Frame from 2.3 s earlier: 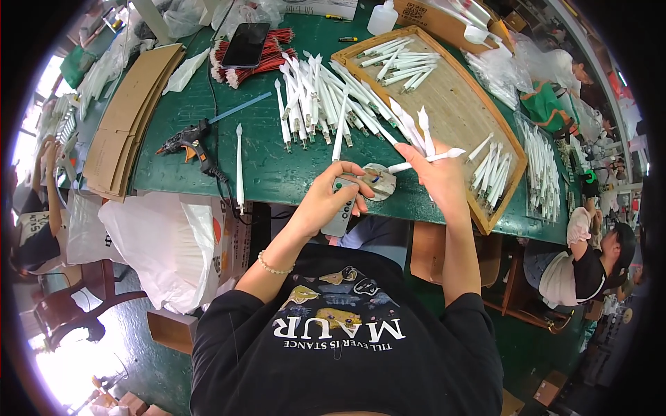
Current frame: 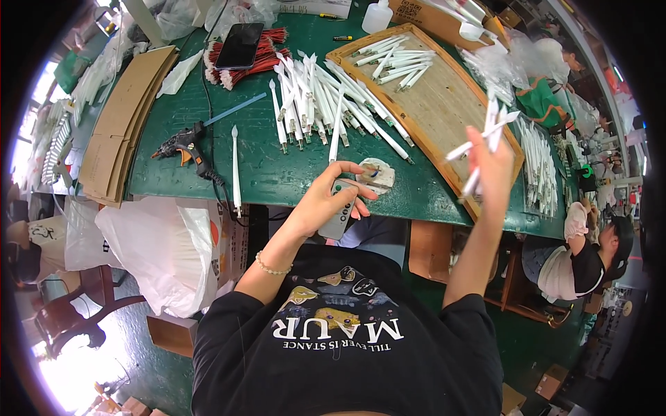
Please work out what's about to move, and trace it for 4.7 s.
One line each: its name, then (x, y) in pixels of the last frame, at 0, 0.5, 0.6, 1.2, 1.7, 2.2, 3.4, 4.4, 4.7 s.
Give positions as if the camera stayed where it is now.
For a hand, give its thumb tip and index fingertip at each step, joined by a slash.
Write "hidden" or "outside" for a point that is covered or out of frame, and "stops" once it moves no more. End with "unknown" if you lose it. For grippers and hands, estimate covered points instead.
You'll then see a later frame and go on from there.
bunch of white LED candles: (484, 144) (503, 160) (514, 159) (454, 147) (424, 152) (422, 149) (425, 143) (439, 157) (434, 156)
right hand: (467, 130)/(471, 149) (494, 150)/(501, 155) (502, 151)/(506, 158) (451, 135)/(436, 143) (410, 153)/(408, 138) (408, 151)/(402, 141) (417, 146)/(413, 135) (447, 138)/(425, 146) (436, 138)/(421, 147)

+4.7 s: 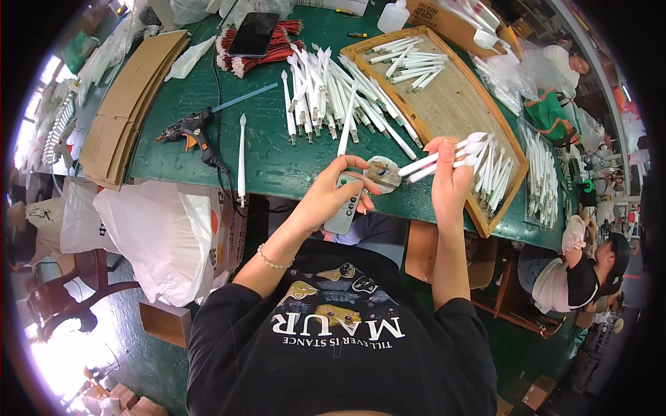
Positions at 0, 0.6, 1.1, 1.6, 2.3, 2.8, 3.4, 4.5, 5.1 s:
bunch of white LED candles: (443, 158) (434, 151) (419, 150) (414, 148) (510, 158) (432, 153) (420, 158) (408, 143) (488, 148)
right hand: (446, 141)/(430, 148) (421, 147)/(421, 146) (409, 148)/(410, 145) (407, 152)/(408, 143) (502, 152)/(499, 165) (429, 143)/(422, 148) (409, 163)/(409, 151) (401, 155)/(400, 145) (476, 150)/(479, 144)

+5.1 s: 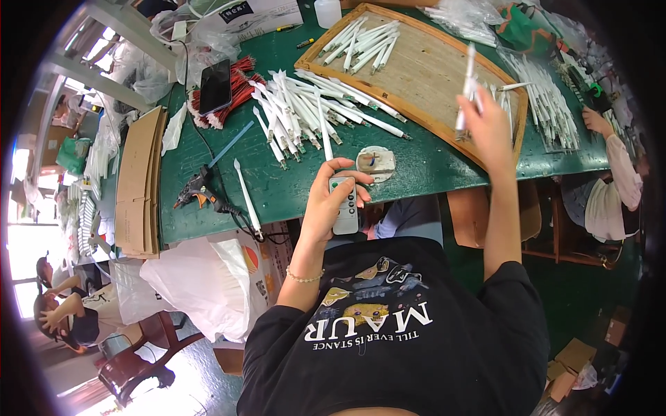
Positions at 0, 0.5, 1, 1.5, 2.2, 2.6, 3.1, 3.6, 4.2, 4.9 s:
small grey remote control: (344, 206) (344, 205) (344, 205) (345, 205) (348, 208) (350, 209) (353, 213) (344, 219) hidden hidden
white LED taper candle: (466, 92) (457, 123) (409, 121) (392, 122) (383, 116) (392, 108) (372, 115) (346, 124) (248, 189) (249, 186)
bunch of white LED candles: (374, 47) (374, 47) (374, 47) (374, 47) (374, 47) (374, 47) (374, 47) (374, 47) (374, 47) (400, 52)
right hand: (460, 101)/(462, 94) (458, 95)/(448, 114) (395, 139)/(399, 134) (376, 143)/(382, 135) (372, 137)/(378, 132) (371, 124)/(379, 129) (351, 130)/(362, 141) (328, 144)/(352, 155) (386, 48)/(400, 54) (394, 39)/(410, 23)

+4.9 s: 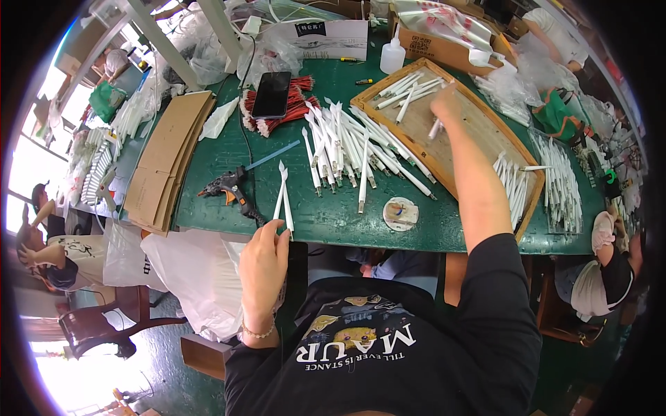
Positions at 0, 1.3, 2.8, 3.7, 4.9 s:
bunch of white LED candles: (441, 112) (472, 146) (420, 194) (462, 171) (428, 190)
left hand: (285, 232)/(279, 224) (366, 235)/(371, 229) (378, 210)/(378, 196) stops
right hand: (438, 98)/(456, 86) (474, 119)/(466, 120) (420, 192)/(414, 188) (461, 166)/(454, 166) (416, 186)/(423, 181)

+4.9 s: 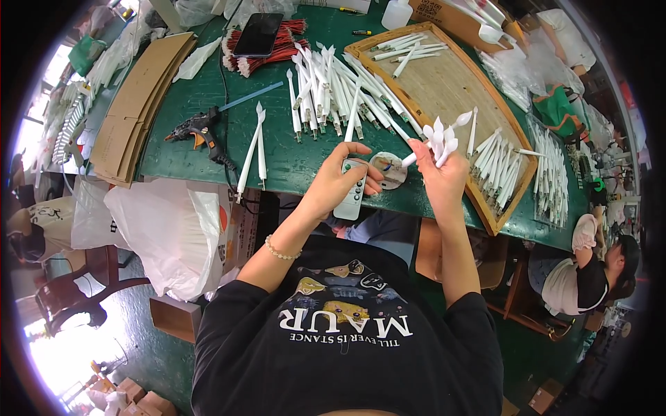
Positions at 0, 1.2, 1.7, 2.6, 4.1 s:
bunch of white LED candles: (438, 142) (431, 137) (499, 145) (456, 152) (431, 141)
right hand: (411, 143)/(418, 140) (407, 135)/(415, 130) (486, 134)/(483, 151) (446, 138)/(435, 144) (410, 135)/(408, 142)

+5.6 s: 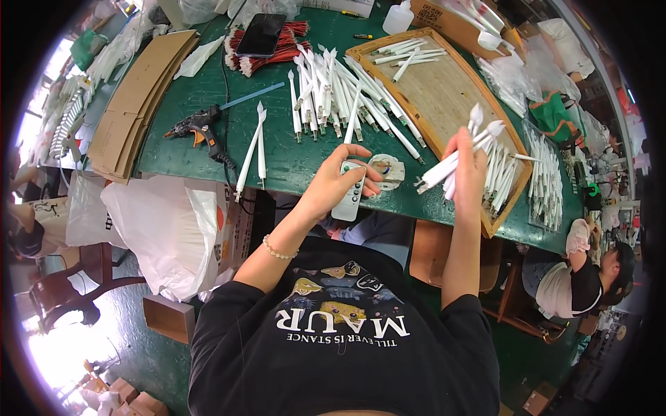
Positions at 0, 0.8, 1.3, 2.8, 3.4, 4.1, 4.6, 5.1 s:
bunch of white LED candles: (462, 156) (435, 144) (429, 141) (478, 136) (486, 153) (434, 159) (430, 144) (420, 140)
right hand: (465, 131)/(451, 153) (412, 143)/(415, 143) (408, 140)/(413, 144) (460, 123)/(460, 139) (485, 136)/(473, 152) (409, 168)/(412, 165) (403, 151)/(411, 153) (396, 150)/(405, 150)

